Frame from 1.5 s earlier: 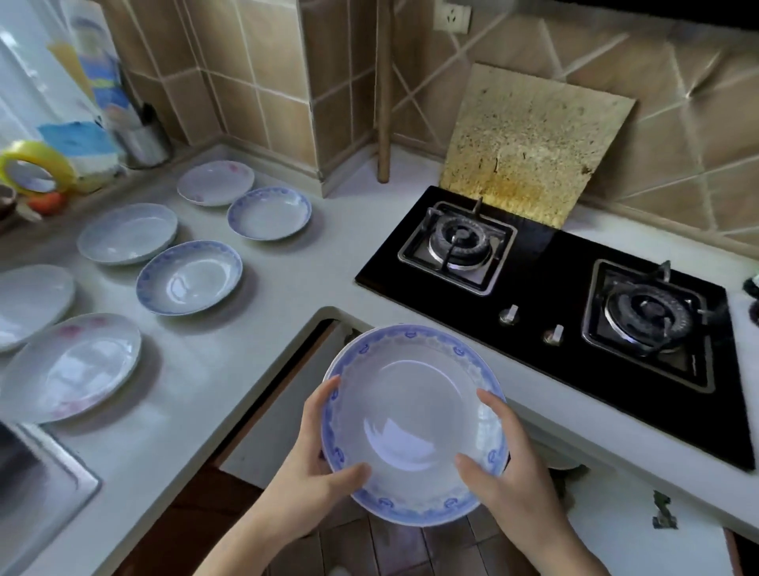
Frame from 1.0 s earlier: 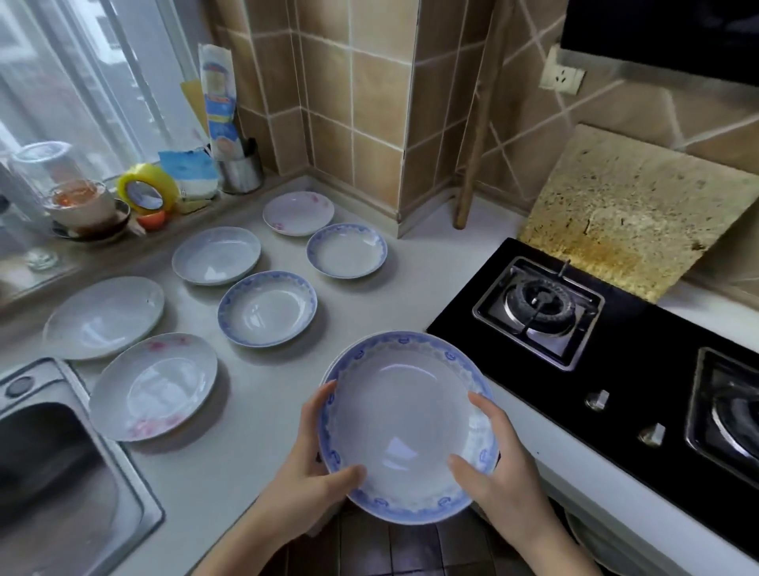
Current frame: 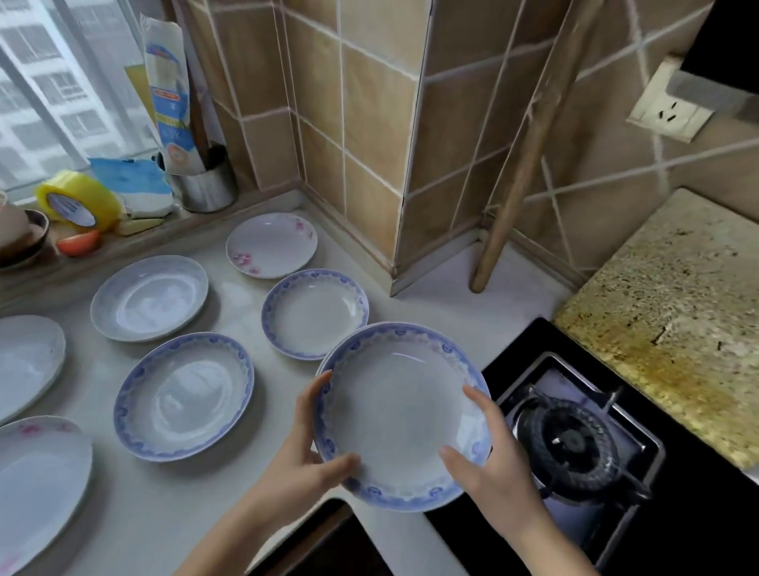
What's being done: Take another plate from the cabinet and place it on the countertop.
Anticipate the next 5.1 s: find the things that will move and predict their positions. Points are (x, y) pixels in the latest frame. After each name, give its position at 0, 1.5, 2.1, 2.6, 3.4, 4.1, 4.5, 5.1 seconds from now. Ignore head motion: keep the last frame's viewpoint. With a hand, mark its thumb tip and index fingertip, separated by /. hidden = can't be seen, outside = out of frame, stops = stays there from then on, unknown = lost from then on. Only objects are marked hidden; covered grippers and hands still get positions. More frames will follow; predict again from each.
large blue-rimmed plate: (403, 417) (436, 357) (432, 354) (429, 355) (425, 355) (345, 436) (328, 452) (325, 443)
left hand: (356, 466)/(338, 378) (400, 341)/(404, 288) (399, 331)/(393, 285) (386, 331)/(392, 291) (376, 327)/(379, 295) (282, 467)/(270, 417) (271, 488)/(251, 444) (264, 480)/(243, 438)
right hand: (442, 450)/(459, 391) (455, 363)/(477, 330) (473, 356)/(492, 334) (471, 359)/(485, 330) (473, 358)/(488, 326) (393, 435)/(393, 395) (369, 442)/(361, 402) (360, 431)/(361, 394)

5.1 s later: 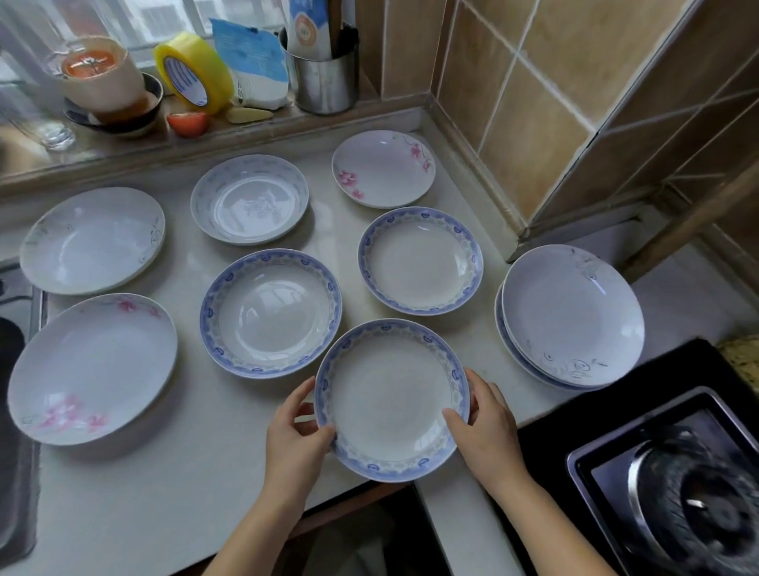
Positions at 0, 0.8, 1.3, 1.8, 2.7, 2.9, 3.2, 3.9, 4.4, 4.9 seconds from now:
large blue-rimmed plate: (391, 400) (400, 372) stops
white plate with grey drawings: (573, 315) (573, 315) (573, 315) (573, 315) (530, 334) (542, 332) (580, 359) outside outside hidden
left hand: (335, 430)/(321, 379) (425, 414)/(410, 350) (499, 353)/(509, 294) (540, 285)/(553, 234) (529, 269)/(557, 228) (538, 270)/(577, 223) (583, 296)/(636, 238) outside unknown
right hand: (446, 410)/(454, 369) (523, 416)/(571, 362) (626, 374)/(674, 347) (620, 347)/(650, 334) (649, 349)/(655, 340) (672, 357)/(677, 343) (757, 424)/outside outside unknown

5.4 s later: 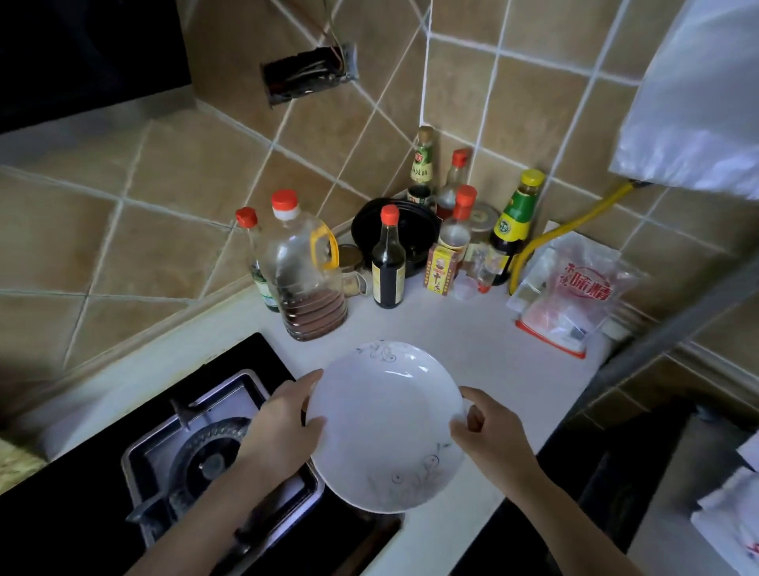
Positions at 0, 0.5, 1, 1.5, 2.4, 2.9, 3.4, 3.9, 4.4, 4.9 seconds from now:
white plate with grey drawings: (385, 425) (360, 383) (359, 378) (359, 374) (357, 366) stops
left hand: (322, 416)/(331, 369) (312, 371)/(313, 334) (312, 366)/(318, 333) (313, 363)/(317, 330) (318, 386)/(307, 346) (189, 557)/(164, 494) outside unknown
right hand: (456, 427)/(445, 400) (415, 387)/(410, 366) (408, 382)/(406, 361) (407, 377)/(405, 358) (396, 396)/(412, 347) (296, 507)/(302, 437) outside outside outside outside

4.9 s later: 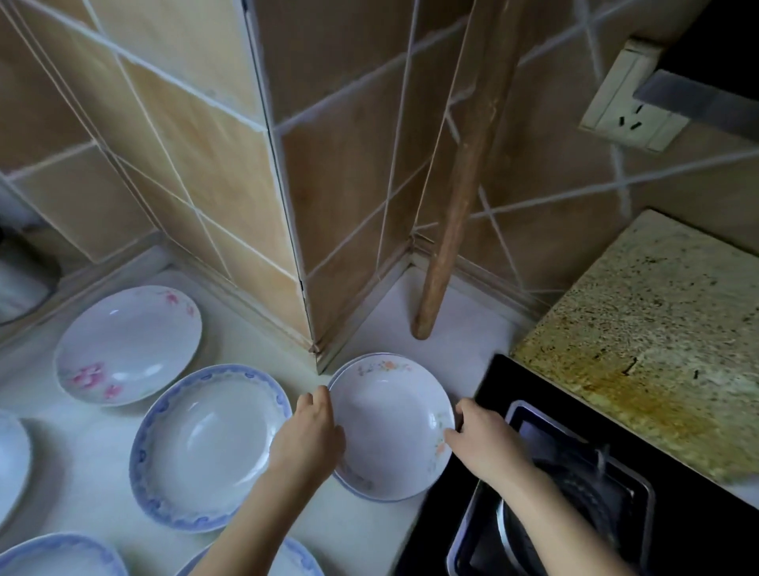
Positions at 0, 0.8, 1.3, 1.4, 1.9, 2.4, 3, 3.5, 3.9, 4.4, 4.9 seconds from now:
small white plate with orange flowers: (390, 425) (407, 426) (545, 473) (589, 499) outside outside hidden outside outside outside outside
left hand: (331, 425)/(325, 412) (335, 418)/(336, 402) (456, 429)/(461, 406) (494, 447)/(499, 423) outside outside outside outside outside outside outside
right hand: (449, 429)/(457, 423) (474, 419)/(480, 416) (643, 493)/(647, 494) (698, 531)/(699, 528) outside unknown

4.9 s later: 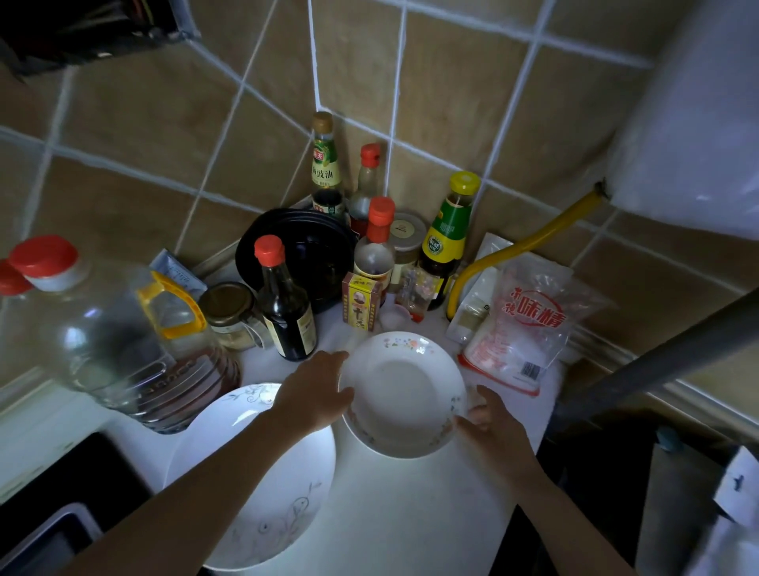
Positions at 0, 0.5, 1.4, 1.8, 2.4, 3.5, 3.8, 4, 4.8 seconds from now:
left hand: (354, 388)/(347, 350) (363, 479)/(347, 406) unknown
right hand: (449, 416)/(468, 389) (477, 497)/(495, 433) outside unknown

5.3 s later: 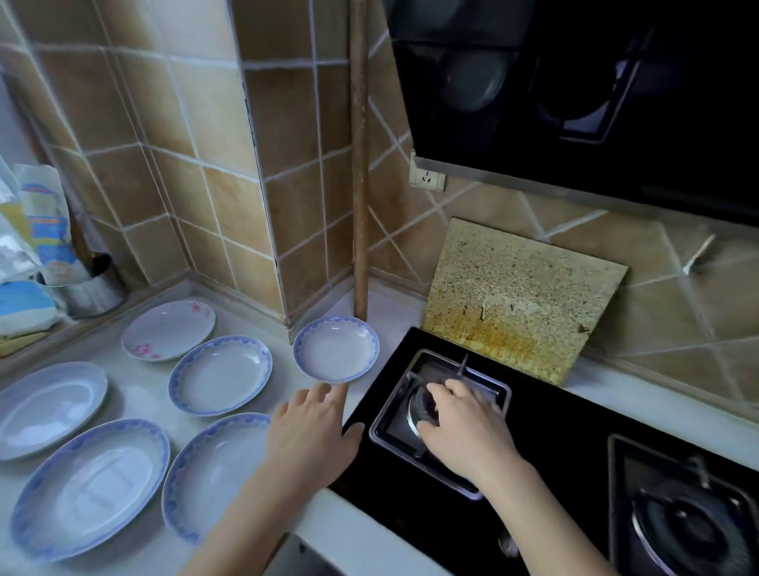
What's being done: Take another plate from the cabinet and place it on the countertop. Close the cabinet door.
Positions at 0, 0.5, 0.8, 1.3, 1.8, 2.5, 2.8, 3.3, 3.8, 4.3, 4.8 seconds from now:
left hand: (361, 416)/(345, 379) (384, 524)/(368, 465) outside/(337, 537) outside unknown
right hand: (420, 414)/(430, 380) (467, 521)/(475, 467) outside/(472, 541) outside unknown

